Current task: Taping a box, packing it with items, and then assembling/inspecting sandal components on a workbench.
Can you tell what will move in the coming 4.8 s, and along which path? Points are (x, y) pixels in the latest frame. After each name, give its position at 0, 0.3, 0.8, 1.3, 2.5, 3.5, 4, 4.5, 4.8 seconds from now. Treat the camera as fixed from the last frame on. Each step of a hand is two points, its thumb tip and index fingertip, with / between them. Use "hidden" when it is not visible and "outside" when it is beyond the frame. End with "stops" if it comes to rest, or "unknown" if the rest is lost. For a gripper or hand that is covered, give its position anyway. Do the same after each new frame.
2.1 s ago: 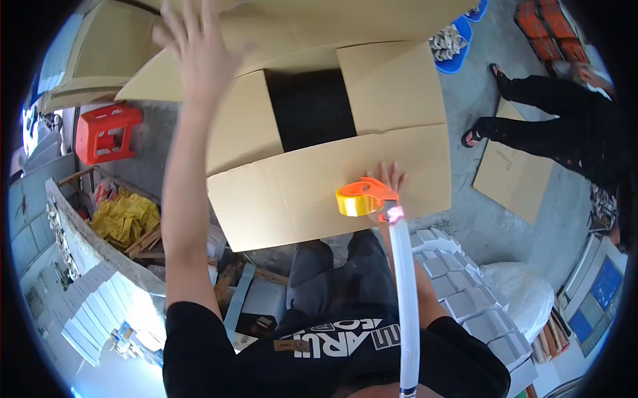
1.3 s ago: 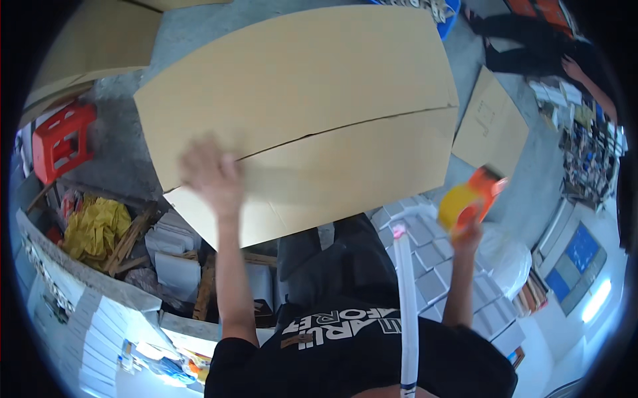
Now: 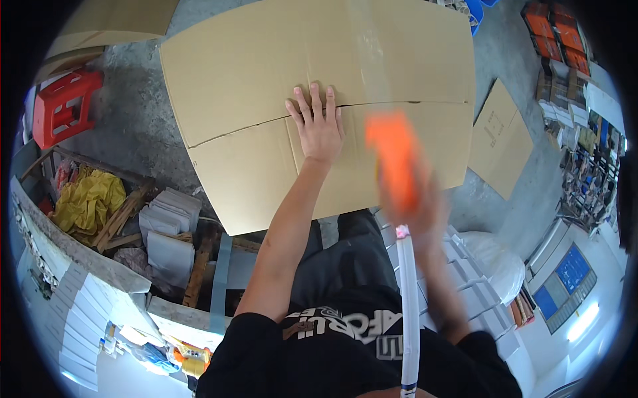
large cardboard box: (319, 111) (325, 111) (328, 91) (328, 91) (337, 119) (327, 92) (348, 58) (323, 33) (323, 33)
orange tape dispenser: (396, 159) (360, 219) (421, 291) (280, 144) (474, 113) (489, 101) (512, 158) (480, 181) (456, 184)
left hand: (338, 110)/(330, 89) (344, 104)/(332, 82) (400, 298)/(403, 281) (147, 152)/(158, 147) (225, 90)/(195, 109) (320, 89)/(263, 86) (124, 164)/(119, 179) (350, 267)/(322, 258) (311, 304)/(299, 294)
right hand: (386, 186)/(414, 151) (361, 206)/(368, 192) (432, 295)/(428, 301) (325, 148)/(276, 135) (488, 125)/(478, 107) (490, 102)/(487, 89) (510, 170)/(508, 154) (477, 195)/(472, 185) (460, 190)/(453, 181)

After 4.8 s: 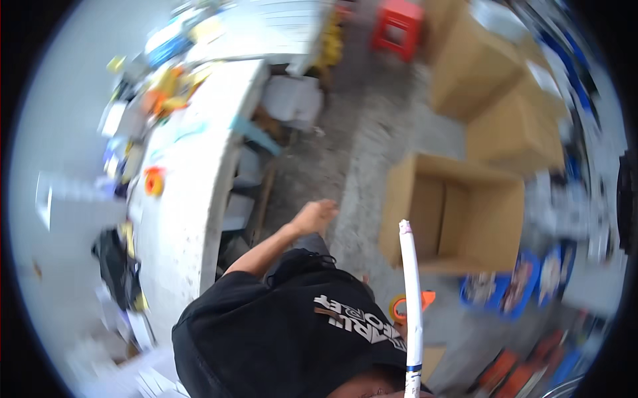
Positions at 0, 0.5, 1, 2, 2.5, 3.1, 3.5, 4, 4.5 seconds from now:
orange tape dispenser: (411, 306) (210, 177) (189, 259) hidden hidden hidden hidden hidden hidden
stack of white shoe boxes: (274, 25) (274, 25) (274, 25) outside (389, 20) (433, 214) (446, 212) stops
left hand: (335, 214)/(334, 206) (231, 191)/(213, 185) (194, 241)/(181, 253) outside outside (448, 176)/(444, 173) (432, 211)/(426, 206) (435, 180)/(451, 172) (433, 136)/(432, 134)
right hand: (411, 309)/(410, 305) (259, 191)/(263, 168) (396, 180)/(401, 183) (309, 12)/(292, 19) (433, 109)/(418, 103) (405, 266)/(398, 272) (433, 228)/(425, 239) (412, 278)/(418, 290) (408, 244)/(405, 246)

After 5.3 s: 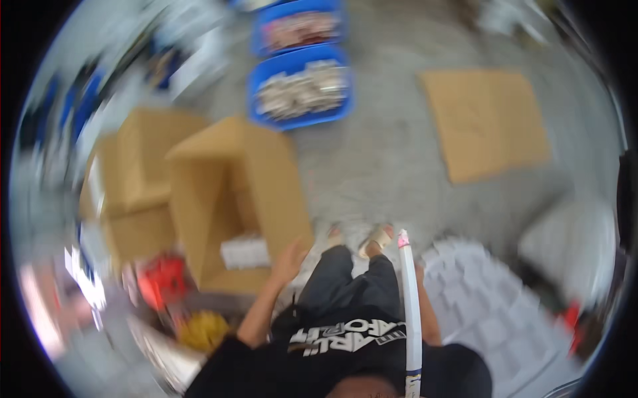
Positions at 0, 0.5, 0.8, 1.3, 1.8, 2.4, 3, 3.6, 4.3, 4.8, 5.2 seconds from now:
left hand: (305, 253)/(299, 239) (268, 278)/(275, 277) (309, 334)/(324, 326) (309, 372)/(321, 362) (242, 367)/(251, 359) (197, 350)/(197, 344) (154, 331)/(154, 328) (125, 336)/(126, 336) (134, 345)/(137, 347) (138, 349)/(140, 350) (138, 350)/(139, 350)
right hand: (403, 269)/(403, 269) (404, 210)/(403, 212) (368, 183)/(368, 184) (283, 301)/(286, 292) (222, 280)/(223, 272) (144, 286)/(144, 283) (121, 297)/(120, 296) (129, 348)/(131, 349) (145, 359)/(147, 357) stops

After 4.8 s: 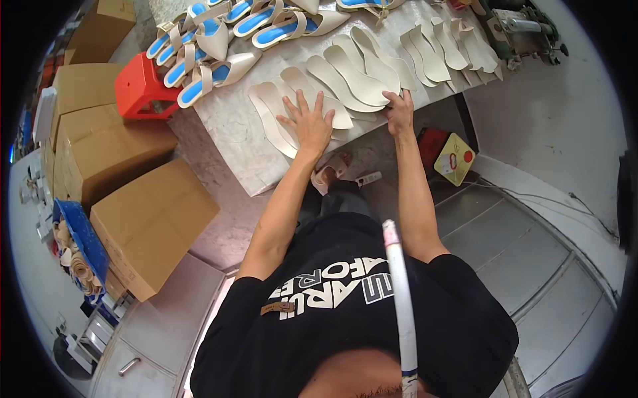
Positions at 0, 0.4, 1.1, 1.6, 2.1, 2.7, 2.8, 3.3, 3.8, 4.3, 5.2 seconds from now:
stack of cream insoles: (334, 88) (337, 87) (312, 101) (313, 97) (292, 106) (308, 100) stops
left hand: (332, 112)/(321, 92) (335, 111)/(314, 93) (265, 126)/(257, 121) (272, 158)/(227, 159) (290, 101)/(227, 81) (392, 101)/(392, 114) (410, 86)/(404, 107) (408, 67)/(406, 76) (438, 68)/(416, 72) (428, 73)/(408, 69) (443, 74)/(436, 71)
right hand: (385, 92)/(388, 81) (384, 83)/(385, 73) (408, 56)/(397, 50) (351, 147)/(365, 144) (306, 125)/(308, 113) (485, 92)/(492, 101) (494, 76)/(506, 86) (485, 62)/(484, 67) (472, 66)/(482, 68) (478, 75)/(470, 70) (454, 81)/(447, 73)

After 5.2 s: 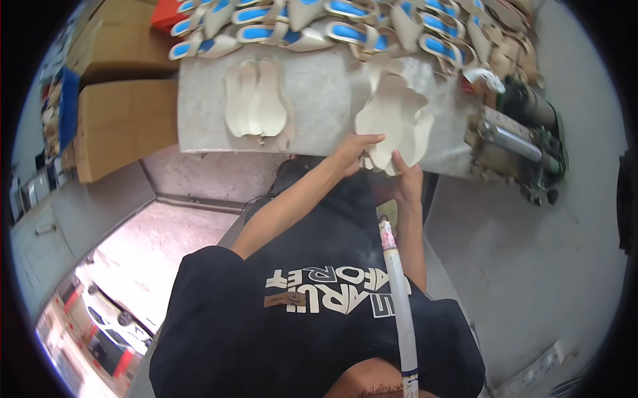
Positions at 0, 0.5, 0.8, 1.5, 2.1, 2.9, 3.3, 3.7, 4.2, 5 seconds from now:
stack of cream insoles: (256, 99) (276, 97) (285, 96) (269, 124) (263, 123) (228, 93) (228, 93) (228, 93) (255, 133) (205, 66)
larger stack of cream insoles: (394, 121) (205, 103) (130, 122) (140, 45) outside outside outside outside outside outside
left hand: (381, 140)/(384, 133) (213, 145)/(210, 122) (139, 153)/(142, 135) (115, 76)/(129, 61) outside outside outside outside outside outside
right hand: (394, 152)/(398, 141) (243, 131)/(245, 122) (294, 121)/(318, 129) (258, 155)/(273, 156) (237, 137)/(247, 146) (181, 89)/(182, 105) (184, 71)/(182, 88) (207, 115)/(208, 131) (248, 152)/(249, 165) (184, 115)/(205, 136)

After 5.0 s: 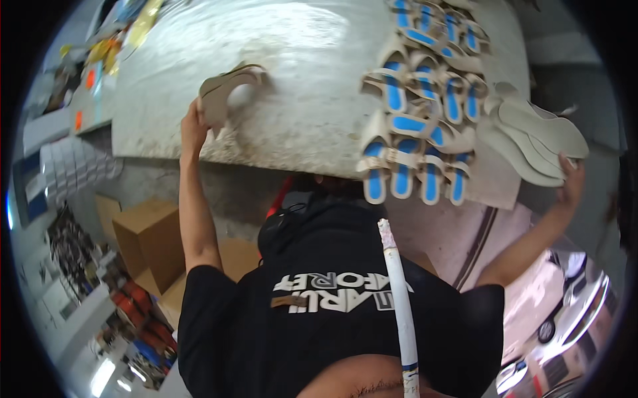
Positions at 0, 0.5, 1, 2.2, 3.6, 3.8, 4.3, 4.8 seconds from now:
stack of cream insoles: (533, 137) (295, 44) (301, 102) (329, 107) stops
larger stack of cream insoles: (229, 95) (180, 57) (253, 46) (283, 101) (276, 112) stops
bunch of cream sandals with blue inserts: (417, 164) (417, 164) (417, 164) (417, 164) (421, 168) (413, 187) (272, 32) (270, 39)
cream sandal with blue insert: (427, 131) (427, 131) (427, 131) (427, 131) (384, 133) (392, 153) outside outside
left hand: (202, 108)/(202, 97) (140, 56)/(144, 56) (199, 29)/(210, 27) (299, 142)/(297, 120) (387, 185)/(385, 168) (376, 196)/(377, 173) (212, 12)/(235, 4) (195, 19)/(195, 15)
right hand: (561, 154)/(566, 144) (326, 39)/(300, 20) (309, 133)/(301, 115) (339, 133)/(328, 110) (453, 187)/(444, 178) (442, 209)/(435, 198) (304, 45)/(291, 34) (252, 161)/(268, 161)

